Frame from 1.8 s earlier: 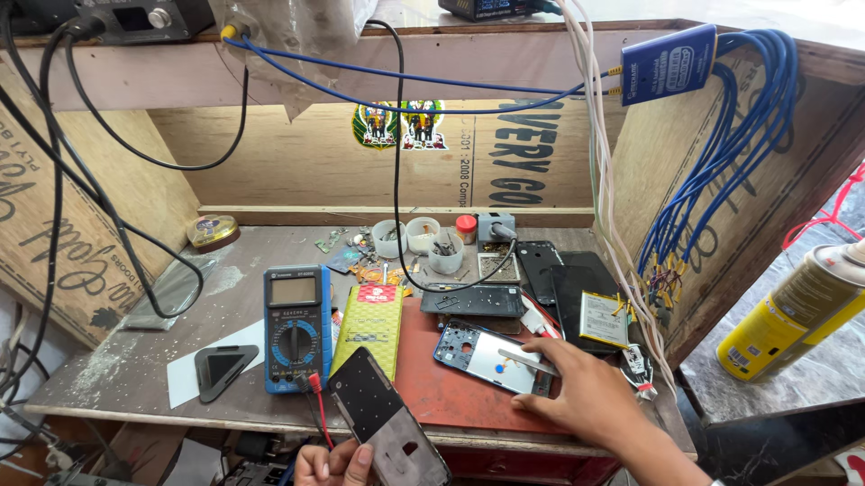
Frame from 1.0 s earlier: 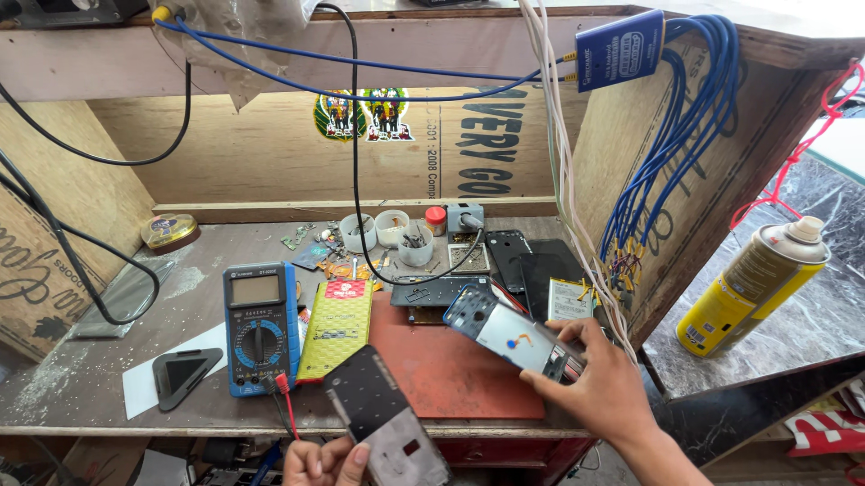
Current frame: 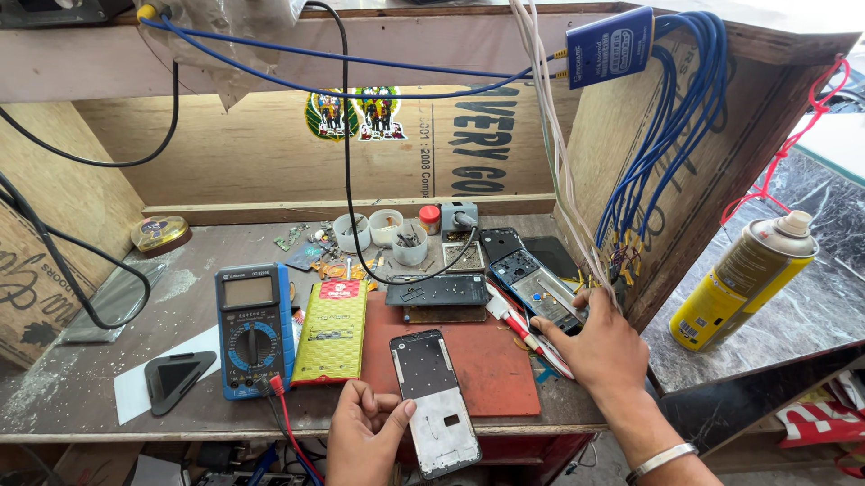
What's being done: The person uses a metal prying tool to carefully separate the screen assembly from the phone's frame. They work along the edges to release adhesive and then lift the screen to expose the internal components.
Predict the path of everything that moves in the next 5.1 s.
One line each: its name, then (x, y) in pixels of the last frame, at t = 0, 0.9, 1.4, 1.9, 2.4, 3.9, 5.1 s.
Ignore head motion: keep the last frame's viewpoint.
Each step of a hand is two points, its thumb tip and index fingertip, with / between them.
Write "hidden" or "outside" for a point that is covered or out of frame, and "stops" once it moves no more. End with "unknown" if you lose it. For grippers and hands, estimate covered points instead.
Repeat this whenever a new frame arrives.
black and silver phone screen assembly: (435, 401) (441, 383) (442, 403) (419, 386) (442, 377) (474, 374) hidden
thin metal prying tool: hidden (503, 362) (501, 404) (521, 404) (551, 364) (568, 391) (495, 374)
left hand: (408, 405)/(375, 406) (406, 387)/(382, 376) (478, 480)/(406, 381) (429, 418)/(389, 377) (437, 426)/(400, 352) (461, 367)/(467, 363) (458, 342)/(444, 339)
right hand: (537, 323)/(584, 306) (480, 395)/(463, 383) (475, 424)/(464, 427) (509, 410)/(496, 438) (557, 347)/(522, 353) (548, 396)/(536, 387) (499, 394)/(501, 389)

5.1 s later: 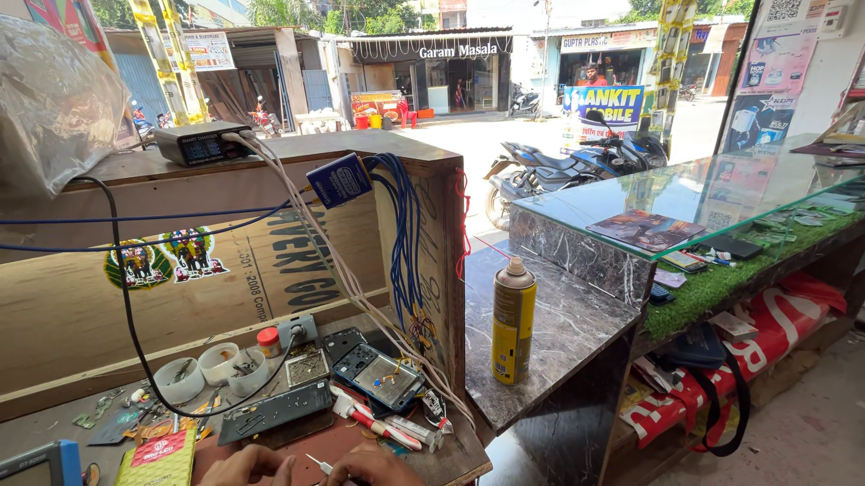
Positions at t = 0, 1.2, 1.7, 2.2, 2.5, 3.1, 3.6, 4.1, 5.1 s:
black and silver phone screen assembly: hidden hidden hidden (293, 484) outside outside outside outside outside
thin metal prying tool: (328, 470) (405, 453) (405, 446) (406, 439) (403, 439) (389, 426) (370, 433) (359, 441) (348, 445)
left hand: (295, 453)/(280, 456) (308, 472)/(301, 447) unknown
right hand: outside/(337, 483) (379, 447)/(359, 443) unknown

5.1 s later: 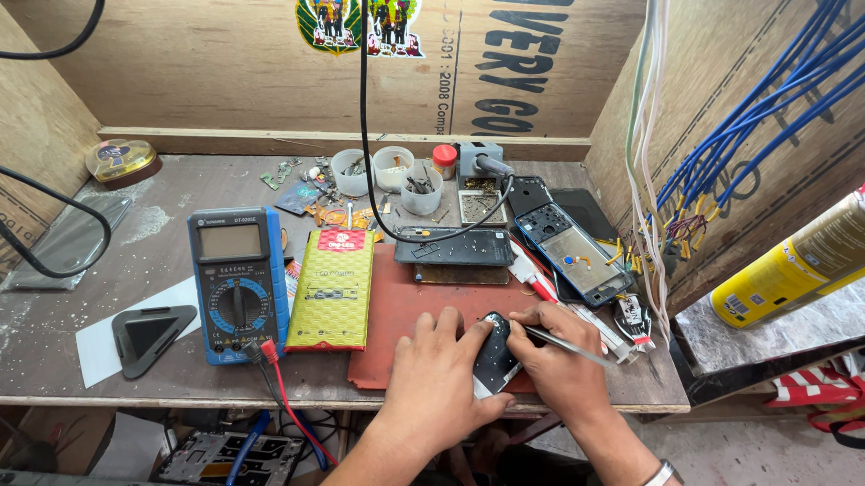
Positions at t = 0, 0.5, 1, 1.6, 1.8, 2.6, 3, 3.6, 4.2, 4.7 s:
thin metal prying tool: (568, 346) (569, 349) (558, 324) (563, 312) (563, 317) (552, 301) (595, 335) (600, 360) hidden hidden
left hand: (504, 406)/(484, 322) (504, 410)/(482, 329) (504, 410)/(482, 326) (501, 412)/(478, 329) (500, 414)/(477, 329) (500, 420)/(483, 334) (493, 418)/(492, 324) (520, 322)/(514, 316) (511, 298)/(499, 299) (520, 286)/(509, 291)
right hand: (516, 329)/(523, 323) (516, 328)/(521, 320) (513, 321)/(522, 317) (513, 320)/(517, 316) (509, 318)/(514, 314) (510, 321)/(502, 317) (534, 321)/(533, 311) (560, 317)/(549, 317) (527, 306)/(524, 301) (524, 313)/(525, 310)

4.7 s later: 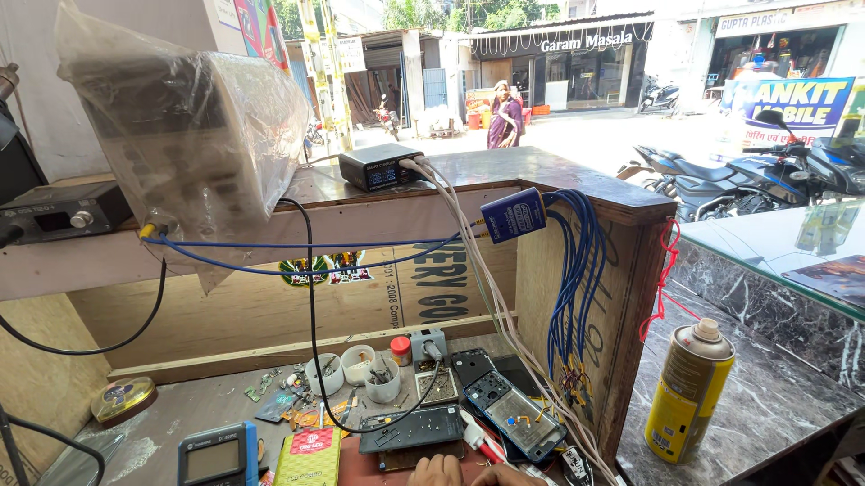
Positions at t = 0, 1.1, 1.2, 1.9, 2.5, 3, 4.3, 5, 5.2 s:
left hand: (464, 456)/(454, 464) outside/(442, 470) (444, 483)/(436, 471) outside outside outside outside stops
right hand: (479, 485)/(481, 481) outside outside (492, 477)/(484, 480) outside/(499, 482) outside outside (473, 477)/(477, 472) outside/(481, 482)

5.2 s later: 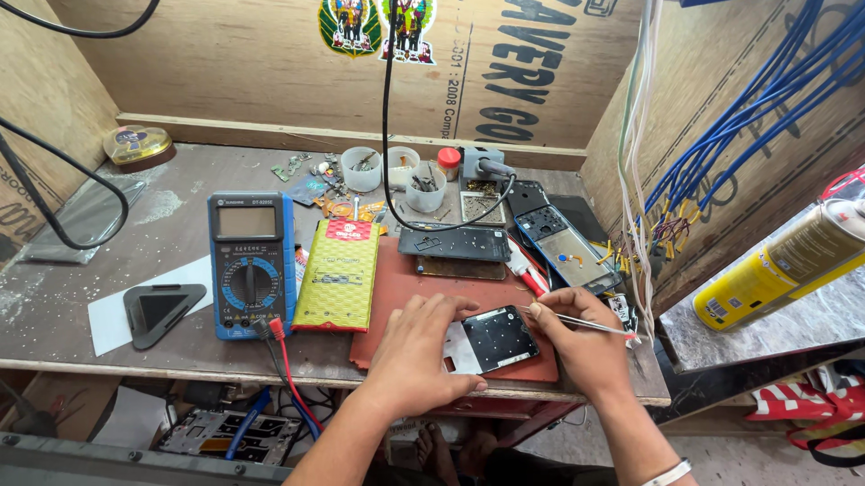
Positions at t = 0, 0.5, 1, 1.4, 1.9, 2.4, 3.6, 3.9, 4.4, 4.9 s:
thin metal prying tool: (578, 321) (583, 317) (567, 314) (552, 291) (563, 288) (580, 298) (596, 348) stops
left hand: (477, 389)/(470, 307) (475, 388)/(469, 308) (473, 386)/(467, 316) (471, 386)/(463, 315) (471, 386)/(470, 309) (468, 386)/(472, 306) (506, 394)/(510, 353) stops
right hand: (536, 308)/(540, 305) (537, 305)/(544, 312) (525, 307)/(535, 312) (517, 298)/(528, 302) (513, 302)/(518, 303) (532, 304)/(531, 300) (541, 341)/(541, 334) stops

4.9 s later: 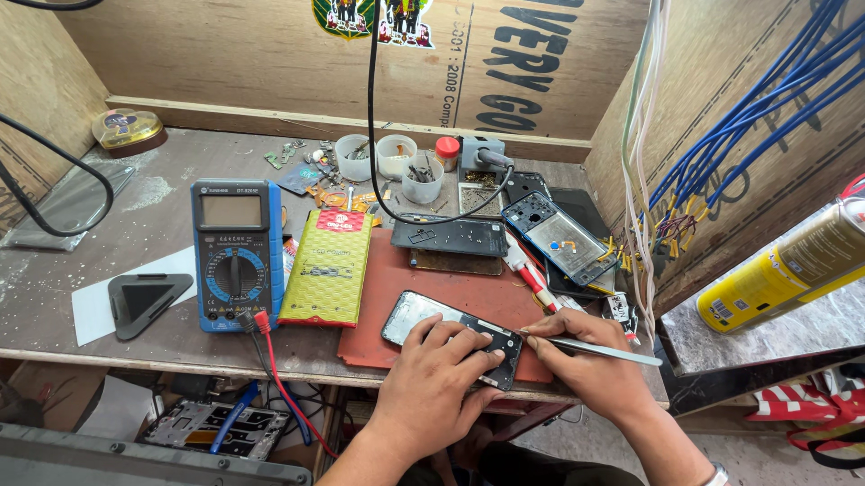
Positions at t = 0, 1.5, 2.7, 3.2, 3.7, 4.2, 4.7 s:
thin metal prying tool: (593, 348) (589, 354) (579, 346) (577, 340) (572, 340) (571, 338) (560, 340)
right hand: (536, 342)/(535, 333) (530, 342)/(532, 332) (520, 336)/(524, 329) (515, 331)/(519, 325) (510, 332)/(513, 326) (506, 330)/(510, 324) (502, 331)/(507, 323)

